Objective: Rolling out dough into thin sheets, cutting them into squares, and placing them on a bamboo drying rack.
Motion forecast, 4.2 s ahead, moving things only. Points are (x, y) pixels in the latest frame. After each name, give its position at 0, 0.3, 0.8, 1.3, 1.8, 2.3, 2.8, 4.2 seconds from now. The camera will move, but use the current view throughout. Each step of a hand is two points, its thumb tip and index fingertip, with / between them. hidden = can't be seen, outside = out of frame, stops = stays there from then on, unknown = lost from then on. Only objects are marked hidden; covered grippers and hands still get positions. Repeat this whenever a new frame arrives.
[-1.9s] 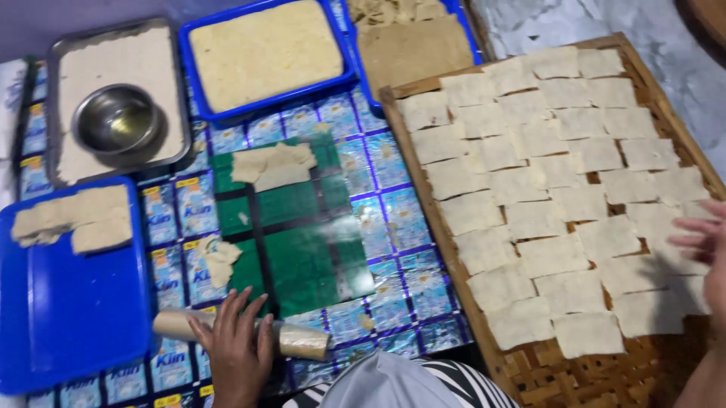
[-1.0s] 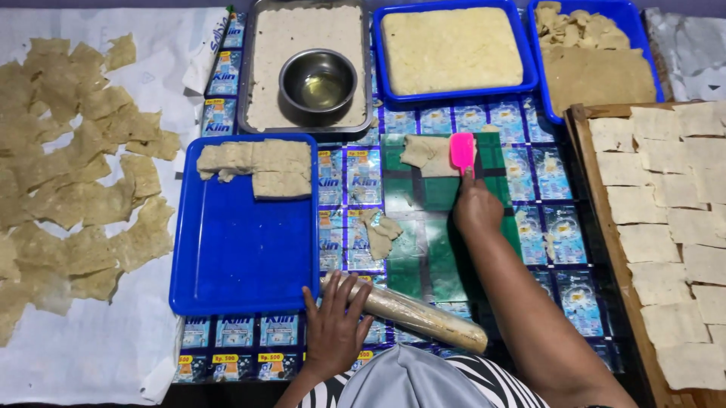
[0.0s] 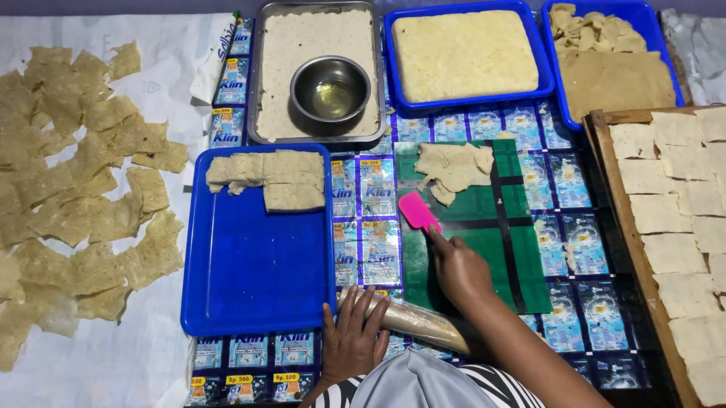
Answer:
plastic-wrapped wooden rolling pin: (408, 321) (401, 316) (407, 318) (401, 319) (401, 317) (424, 329) (423, 328) (432, 324)
pink spatula: (429, 226) (433, 174) (449, 172) (441, 182) (435, 168) (507, 184) (550, 172) (575, 182)
right hand: (440, 255)/(431, 229) (433, 201)/(434, 179) (449, 198)/(456, 169) (444, 222)/(447, 188) (437, 207)/(437, 170) (503, 213)/(504, 190) (562, 207)/(537, 175) (561, 201)/(564, 200)

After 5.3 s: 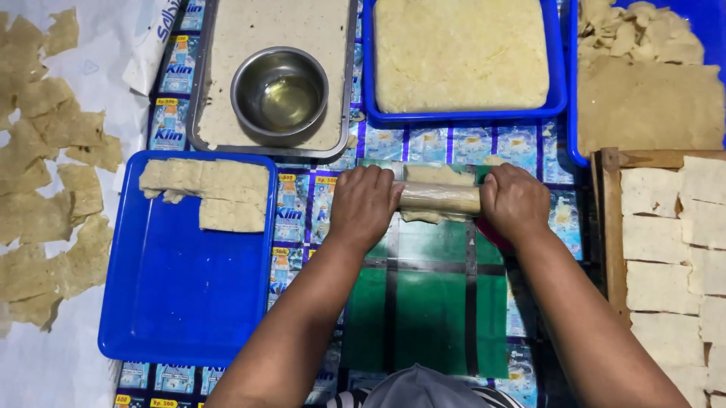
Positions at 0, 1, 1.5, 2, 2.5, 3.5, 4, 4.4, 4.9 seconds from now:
plastic-wrapped wooden rolling pin: (437, 198) (435, 209) (434, 207) (433, 228) (434, 223) (443, 228) (435, 228) (430, 241) (429, 249)
lump of pale dough: (437, 186) (434, 193) (432, 196) (433, 203) (434, 205) (437, 205) (437, 203) (432, 207) (433, 208)
left hand: (406, 187)/(388, 184) (392, 191)/(386, 157) (387, 187)/(380, 153) (392, 209)/(387, 172) (401, 198)/(388, 166) (402, 242)/(401, 207) (394, 208)/(388, 181) (390, 223)/(383, 193) (387, 243)/(378, 208)
right hand: (487, 177)/(493, 186) (476, 193)/(482, 161) (469, 185)/(478, 166) (471, 207)/(487, 178) (474, 201)/(490, 173) (524, 207)/(523, 185) (476, 203)/(485, 178) (467, 223)/(484, 192) (466, 244)/(488, 208)

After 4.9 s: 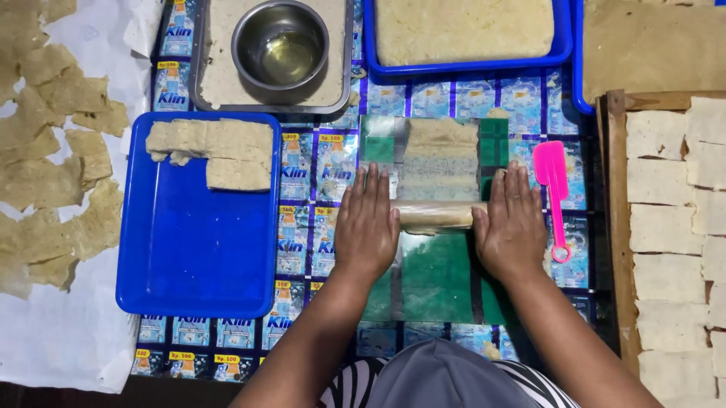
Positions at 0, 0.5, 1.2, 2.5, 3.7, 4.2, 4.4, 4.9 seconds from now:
plastic-wrapped wooden rolling pin: (437, 214) (439, 174) (442, 204) (428, 316) stops
pink spatula: (555, 199) hidden hidden (555, 228) (493, 205) (459, 207) (441, 206) (453, 206)
lump of pale dough: (440, 175) (438, 189) (442, 184) (432, 199) stops
left hand: (394, 210)/(385, 175) (395, 115)/(381, 77) (397, 160)/(385, 125) (363, 319)/(372, 296) (367, 317)/(372, 292) stops
right hand: (474, 208)/(496, 171) (480, 113)/(499, 79) (487, 156)/(497, 135) (563, 206)/(570, 187) (510, 191)/(505, 185) (477, 189)/(479, 184) (463, 187)/(465, 184) (489, 189)/(485, 181)

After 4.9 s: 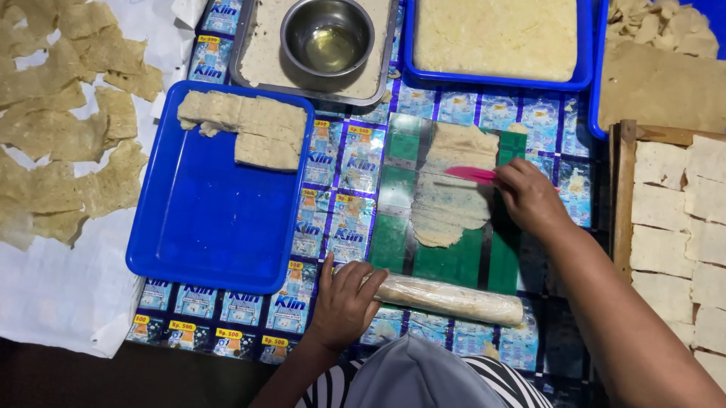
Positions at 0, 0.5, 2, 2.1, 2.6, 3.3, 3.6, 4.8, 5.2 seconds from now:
plastic-wrapped wooden rolling pin: (433, 296) (432, 293) (433, 295) (432, 295) (430, 295) (428, 298) (428, 298) (415, 319) (411, 317)
pink spatula: (496, 177) (529, 220) (459, 212) (457, 211) (540, 252) (481, 238) (477, 234) (499, 228) (497, 226)
left hand: (376, 297)/(382, 270) (374, 297)/(382, 270) (375, 298)/(383, 270) (375, 297)/(383, 270) (373, 296)/(382, 271) (377, 293)/(383, 273) (377, 292)/(382, 273) (362, 320)/(370, 294) (359, 319)/(369, 292)
right hand: (501, 186)/(498, 178) (535, 231)/(529, 223) (456, 216)/(459, 215) (452, 216)/(454, 214) (540, 252)/(548, 261) (476, 238)/(483, 247) (474, 232)/(479, 242) (494, 239)/(502, 244) (493, 235)/(499, 241)

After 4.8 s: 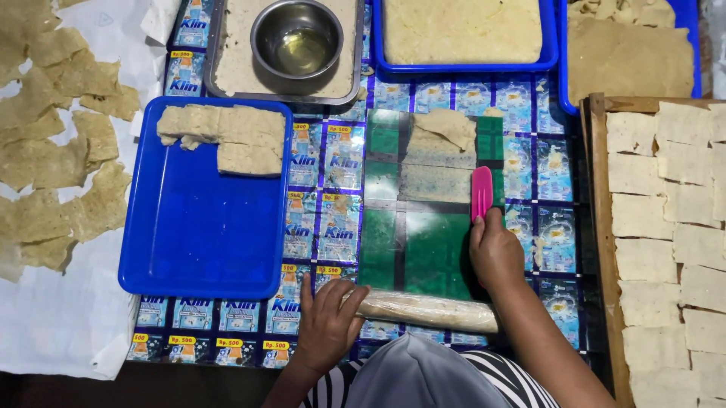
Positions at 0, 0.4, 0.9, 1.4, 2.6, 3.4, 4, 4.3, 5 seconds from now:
plastic-wrapped wooden rolling pin: (411, 308) (406, 307) (403, 305) (399, 303) (358, 313) (349, 313) (361, 312) (368, 315) (369, 314)
pink spatula: (482, 212) (480, 211) (479, 209) (478, 205) (409, 206) (401, 199) (400, 224) (446, 111) (493, 238)
left hand: (358, 316)/(364, 288) (356, 315)/(362, 287) (355, 313)/(360, 286) (352, 310)/(357, 285) (324, 326)/(321, 300) stops
right hand: (479, 223)/(486, 227) (477, 220)/(484, 224) (477, 218)/(484, 222) (475, 213)/(482, 219) (407, 210)/(418, 213) (400, 210)/(411, 210) (400, 237)/(401, 213) (453, 133)/(448, 97) (497, 262)/(488, 241)

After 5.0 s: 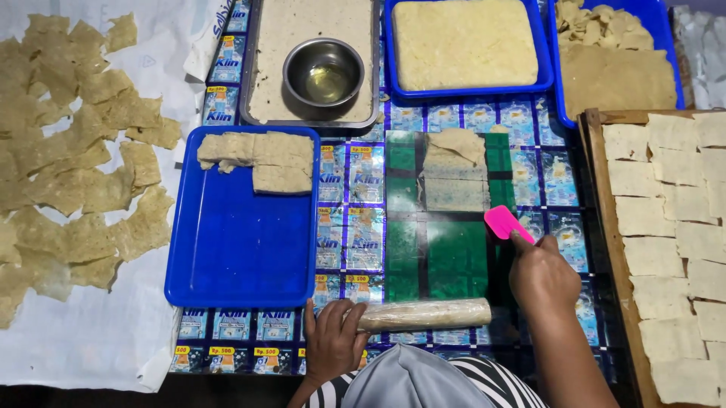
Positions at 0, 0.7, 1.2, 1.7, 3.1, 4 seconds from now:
plastic-wrapped wooden rolling pin: (406, 316) (406, 318) (405, 318) (405, 318) (420, 300) (421, 296)
pink spatula: (520, 236) (519, 188) (504, 223) (495, 235) (504, 221) (491, 218)
left hand: (364, 332)/(362, 304) (364, 330)/(361, 305) (360, 332)/(361, 305) (364, 333)/(362, 306) (402, 304)/(384, 280) (455, 178)/(446, 185)
right hand: (527, 257)/(514, 240) (523, 207)/(522, 193) (505, 234)/(512, 236) (497, 245)/(504, 246) (504, 227)/(502, 238) (490, 226)/(495, 229)

